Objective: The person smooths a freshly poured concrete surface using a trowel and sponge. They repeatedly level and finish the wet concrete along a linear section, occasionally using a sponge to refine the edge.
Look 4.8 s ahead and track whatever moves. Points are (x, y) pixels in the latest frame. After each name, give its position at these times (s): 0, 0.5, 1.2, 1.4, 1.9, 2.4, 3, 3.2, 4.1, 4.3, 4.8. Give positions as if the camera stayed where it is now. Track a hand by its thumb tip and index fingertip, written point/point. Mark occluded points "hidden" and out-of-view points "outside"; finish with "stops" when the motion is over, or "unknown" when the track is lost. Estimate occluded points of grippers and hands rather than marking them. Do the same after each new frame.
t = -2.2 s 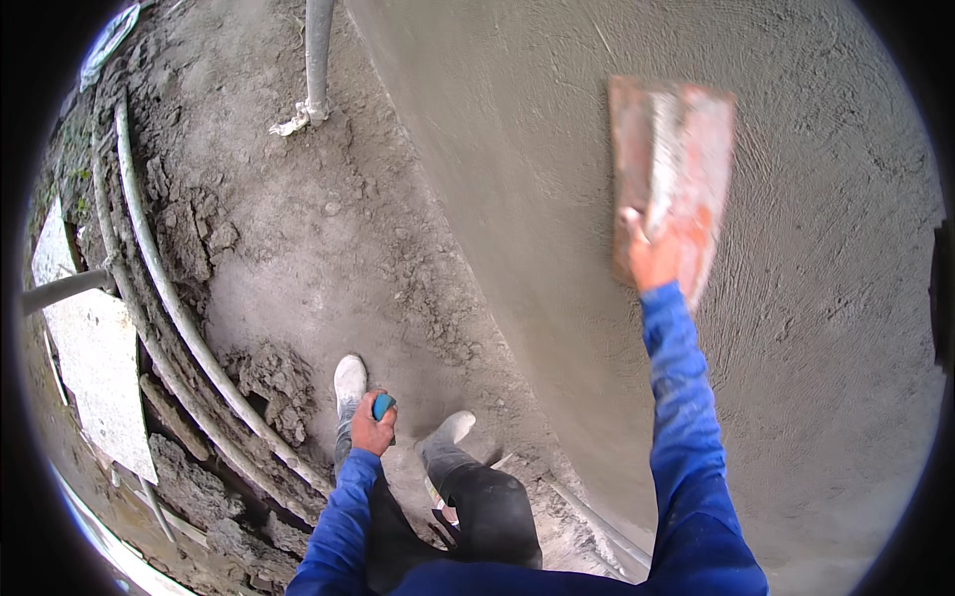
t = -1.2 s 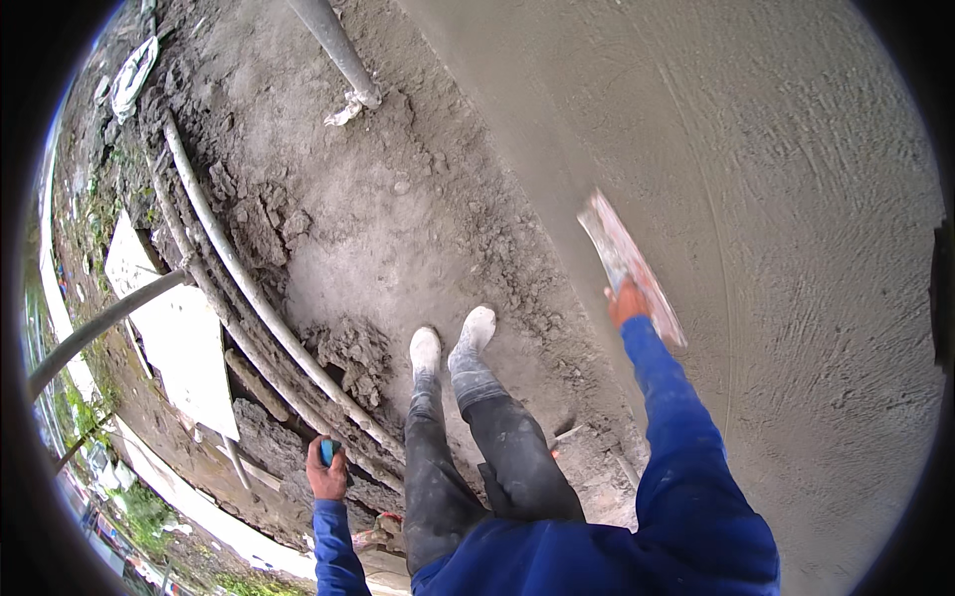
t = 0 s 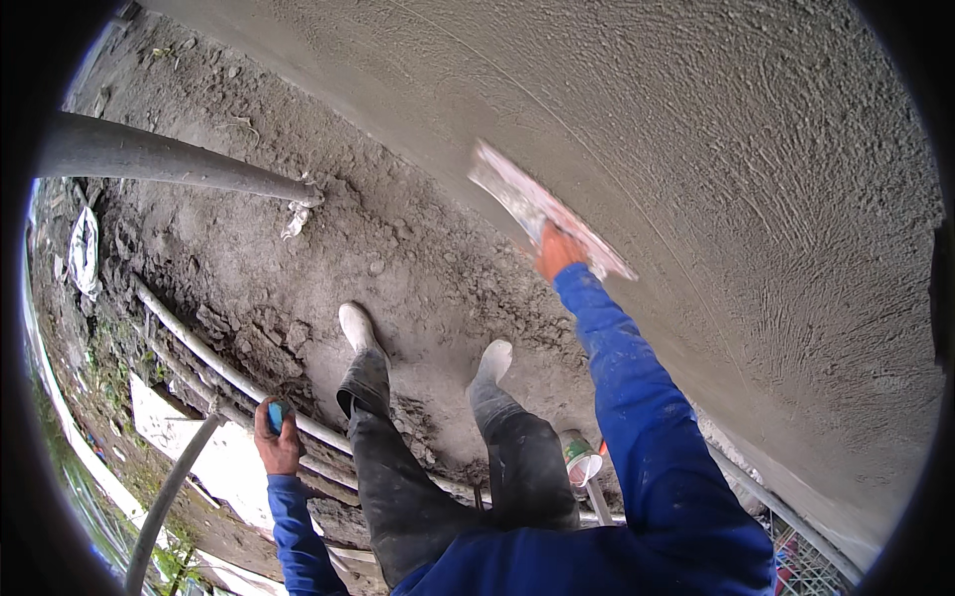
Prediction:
red plastering float: (542, 209) (696, 193) (732, 93) (583, 167) (785, 407) (873, 406) (805, 390) hidden (714, 250) (738, 348) (686, 250)
blue sponge: (276, 417) (335, 379) (321, 361) (334, 359) (429, 389) (549, 403) (281, 494) (276, 439) (347, 386) (303, 496) (330, 431)
left hand: (287, 422)/(278, 409) (349, 381)/(339, 364) (333, 368)/(320, 345) (349, 367)/(338, 339) (443, 417)/(433, 382) (577, 404)/(543, 364) (293, 495)/(285, 485) (306, 441)/(290, 422) (357, 415)/(331, 386) (313, 503)/(295, 487) (340, 446)/(322, 425)
right hand: (548, 252)/(553, 227) (672, 286)/(687, 262) (703, 241)/(715, 208) (588, 244)/(602, 206) (772, 443)/(787, 420) (843, 445)/(854, 429) (790, 434)/(806, 405) unknown

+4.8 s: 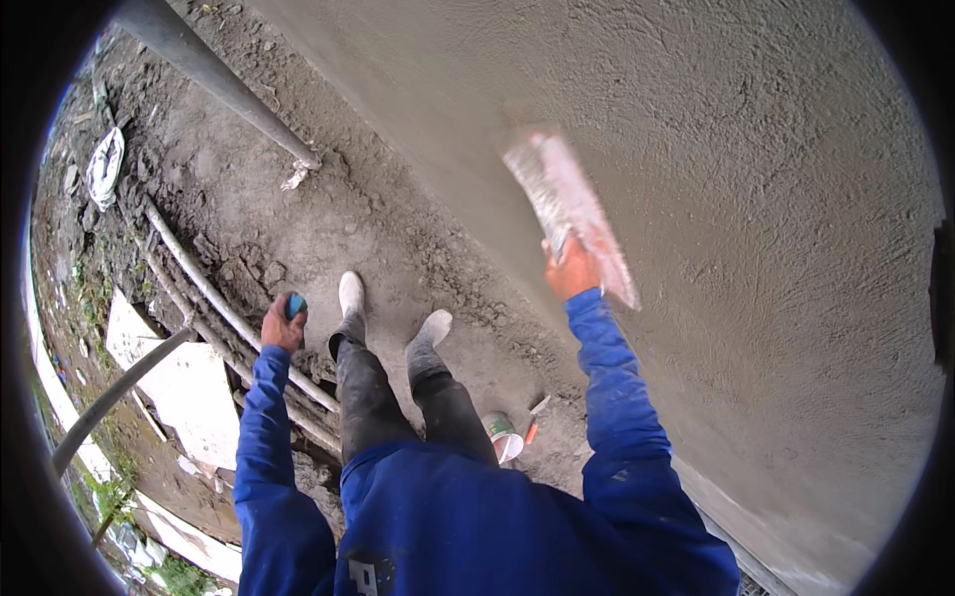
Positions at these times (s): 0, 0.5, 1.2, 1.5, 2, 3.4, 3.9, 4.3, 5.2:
red plastering float: (570, 212) (726, 334) (726, 177) (652, 304) (605, 204) (536, 127) (588, 376) (717, 333) (786, 119)
blue sponge: (295, 305) (266, 397) (279, 288) (226, 328) (234, 242) (244, 173) (527, 256) (331, 154) (195, 291)
left hand: (299, 318)/(291, 301) (273, 398)/(262, 384) (279, 298)/(273, 282) (248, 338)/(240, 321) (239, 260)/(234, 240) (247, 183)/(248, 154) (526, 306)/(521, 255) (336, 162)/(323, 142) (207, 290)/(205, 288)
right hand: (558, 251)/(580, 240) (699, 380)/(712, 364) (676, 258)/(695, 247) (640, 348)/(656, 318) (597, 251)/(607, 230) (525, 173)/(542, 144) (569, 404)/(584, 390) (666, 373)/(673, 369) (762, 225)/(789, 193)

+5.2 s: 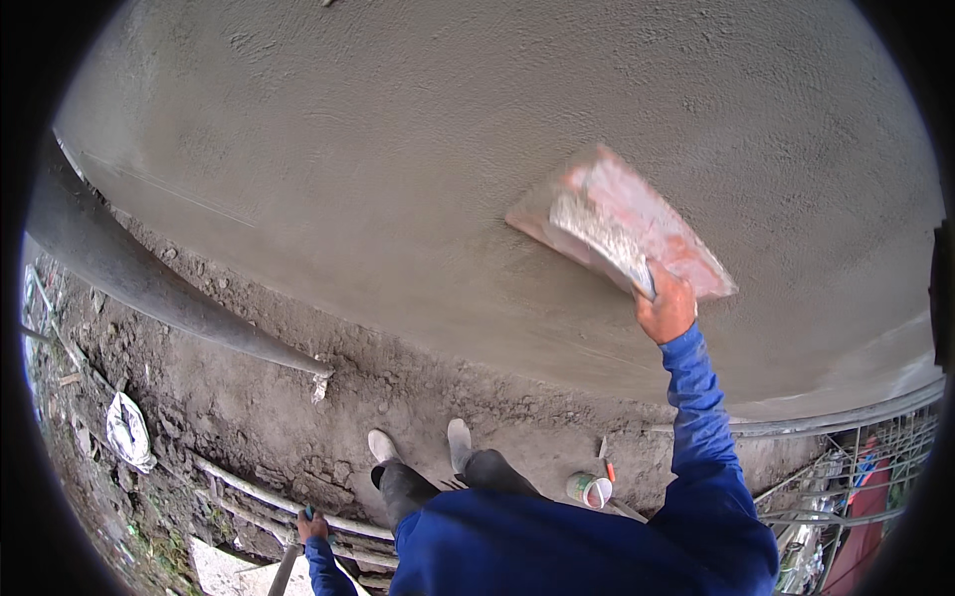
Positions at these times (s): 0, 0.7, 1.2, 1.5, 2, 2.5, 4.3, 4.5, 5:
red plastering float: (619, 228) (620, 170) (671, 303) (528, 261) (711, 340) (703, 372) (466, 333) (519, 341) (440, 323)
blue sponge: (309, 514) (297, 506) (291, 515) (348, 433) (346, 555) (375, 446) (410, 410) (405, 413) (401, 411)
left hand: (320, 508)/(314, 508) (294, 503)/(281, 501) (302, 508)/(292, 504) (355, 436)/(349, 438) (348, 548)/(337, 546) (377, 446)/(368, 442) (416, 408)/(411, 406) (412, 410)/(408, 408) (407, 408)/(403, 407)
right hand: (633, 289)/(637, 266) (615, 250)/(624, 230) (679, 337)/(677, 313) (547, 313)/(554, 297) (713, 362)/(713, 344) (703, 385)/(699, 370) (475, 356)/(475, 340) (525, 361)/(526, 346) (452, 346)/(453, 332)

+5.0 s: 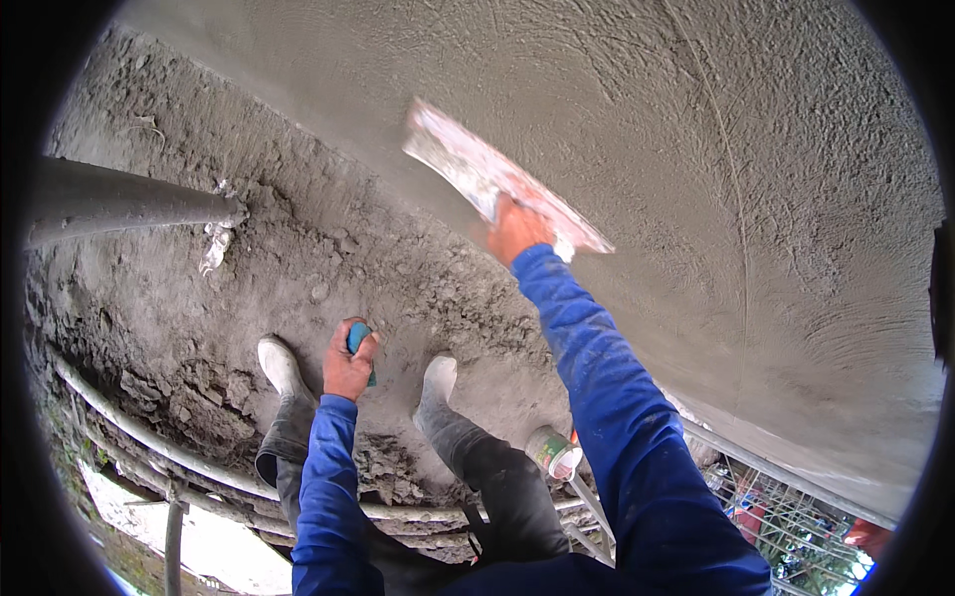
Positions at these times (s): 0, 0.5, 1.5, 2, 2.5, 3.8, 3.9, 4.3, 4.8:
red plastering float: (495, 177) (586, 104) (580, 274) (411, 139) (578, 280) (530, 281) (558, 302) (586, 238) (622, 315)
blue sponge: (360, 340) (368, 331) (342, 332) (343, 335) (349, 349) (342, 349) (332, 355) (394, 286) (333, 312)
left hand: (374, 337)/(365, 331) (383, 329)/(374, 323) (357, 332)/(347, 322) (357, 333)/(346, 320) (362, 351)/(353, 333) (354, 341)/(346, 322) (346, 346)/(338, 328) (404, 288)/(400, 267) (349, 310)/(343, 289)
right hand: (504, 231)/(514, 205) (577, 217)/(599, 176) (582, 300)/(585, 277) (409, 188)/(431, 171) (567, 303)/(580, 287) (536, 300)/(539, 284) (566, 318)/(567, 304) (571, 291)/(583, 279) (618, 335)/(623, 323)

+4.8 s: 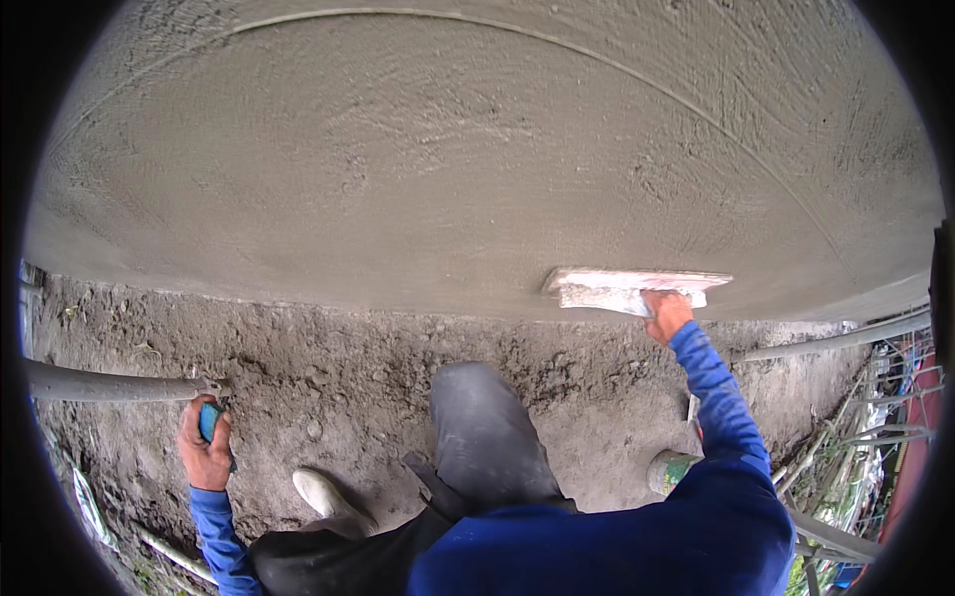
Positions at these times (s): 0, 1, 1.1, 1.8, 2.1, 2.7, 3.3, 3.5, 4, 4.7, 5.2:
red plastering float: (633, 289) (285, 128) (207, 157) (222, 175) (454, 226) (485, 218) (425, 237) (383, 90) (514, 280) (599, 242) (482, 239)
blue sponge: (210, 422) (211, 409) (218, 391) (211, 385) (199, 420) (195, 419) (204, 417) (186, 423) (206, 434) (210, 401) (237, 391)
left hand: (225, 418)/(216, 402) (224, 407)/(207, 390) (234, 389)/(218, 372) (225, 384)/(209, 369) (211, 419)/(197, 405) (208, 420)/(194, 405) (215, 416)/(201, 403) (202, 421)/(189, 408) (217, 435)/(203, 419) (220, 401)/(211, 390) (244, 395)/(235, 383)
right hand: (644, 317)/(640, 298) (312, 225)/(321, 187) (228, 227)/(242, 196) (239, 238)/(243, 224) (468, 275)/(459, 244) (509, 277)/(500, 241) (449, 279)/(444, 257) (425, 184)/(418, 129) (534, 315)/(523, 290) (628, 290)/(612, 253) (511, 292)/(507, 261)

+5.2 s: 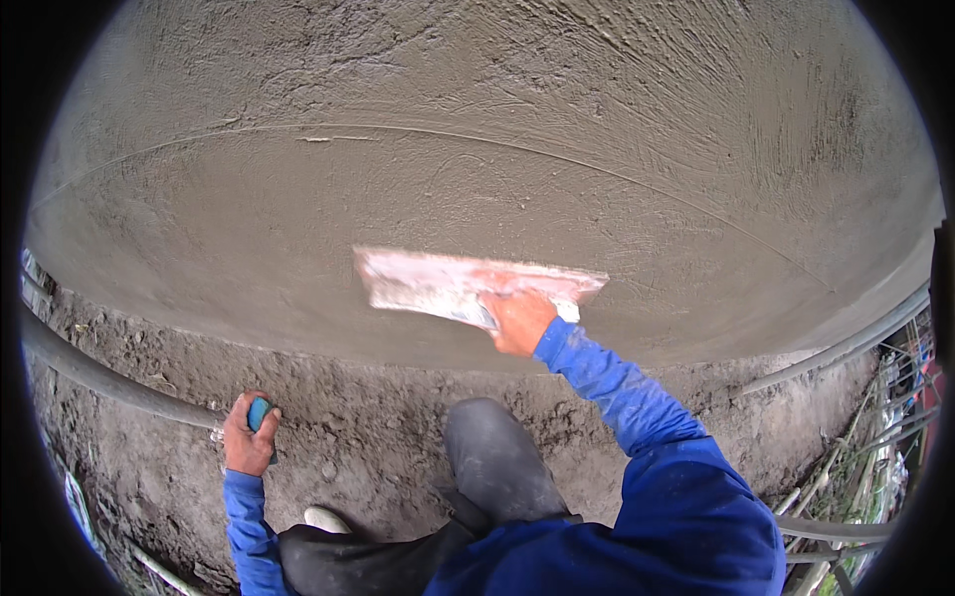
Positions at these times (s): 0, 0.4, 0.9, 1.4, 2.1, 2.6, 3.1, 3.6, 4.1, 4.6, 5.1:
red plastering float: (475, 288) (549, 245) (253, 279) (153, 207) (277, 269) (279, 309) (231, 218) (594, 356) (580, 460) hidden hidden
blue sponge: (260, 413) (221, 436) (229, 442) (177, 465) (175, 487) (182, 497) (180, 468) (218, 521) hidden hidden hidden
left hand: (267, 417)/(258, 406) (236, 438)/(222, 423) (239, 449)/(220, 428) (186, 465)/(170, 449) (187, 484)/(174, 470) (193, 494)/(176, 479) (189, 461)/(175, 448) (221, 522)/(214, 516) unknown
right hand: (500, 331)/(496, 305) (574, 295)/(573, 269) (264, 314)/(263, 288) (152, 254)/(166, 229) (285, 303)/(281, 274) (293, 335)/(290, 324) (251, 270)/(253, 245) (575, 386)/(578, 382) (575, 491)/(577, 444) unknown

